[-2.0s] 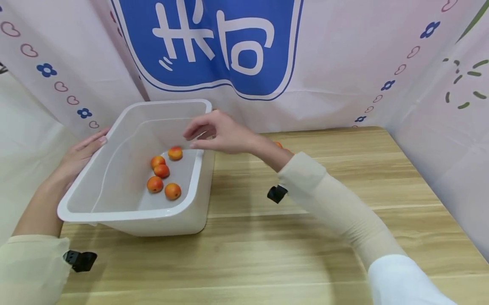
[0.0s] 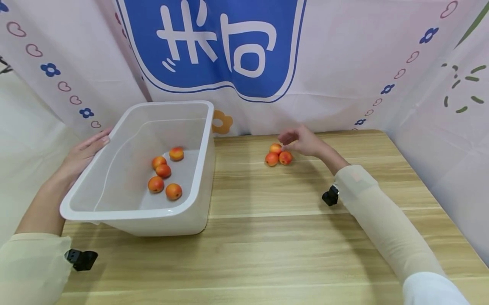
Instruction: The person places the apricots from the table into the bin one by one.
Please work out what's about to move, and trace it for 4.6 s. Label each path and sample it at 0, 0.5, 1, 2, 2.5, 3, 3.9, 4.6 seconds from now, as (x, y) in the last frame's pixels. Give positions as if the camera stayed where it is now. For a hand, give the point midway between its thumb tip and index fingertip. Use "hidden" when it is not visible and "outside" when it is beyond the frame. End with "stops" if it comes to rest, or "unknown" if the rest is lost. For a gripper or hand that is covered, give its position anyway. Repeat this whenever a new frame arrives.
red-orange apricot: (285, 158) (285, 157) (287, 155) (284, 149) (280, 145) (274, 143) (265, 138) (254, 134)
right hand: (273, 145) (276, 155) (277, 154) (275, 149) (271, 146) (264, 142) (256, 138) (243, 135)

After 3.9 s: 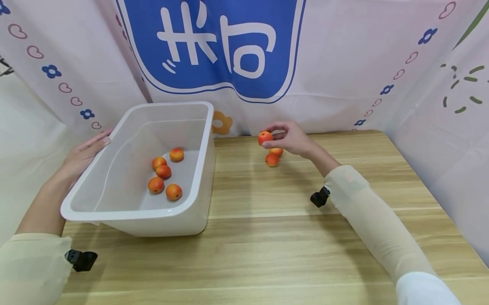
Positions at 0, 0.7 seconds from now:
red-orange apricot: (265, 138) (254, 135)
right hand: (256, 139) (243, 135)

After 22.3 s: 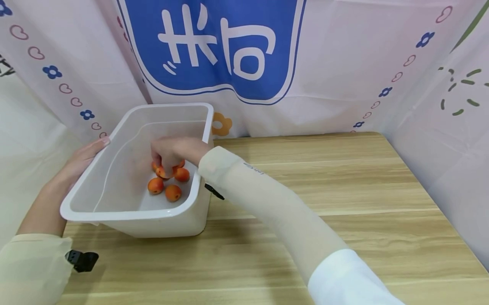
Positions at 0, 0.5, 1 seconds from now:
right hand: (158, 172) (152, 159) (180, 144)

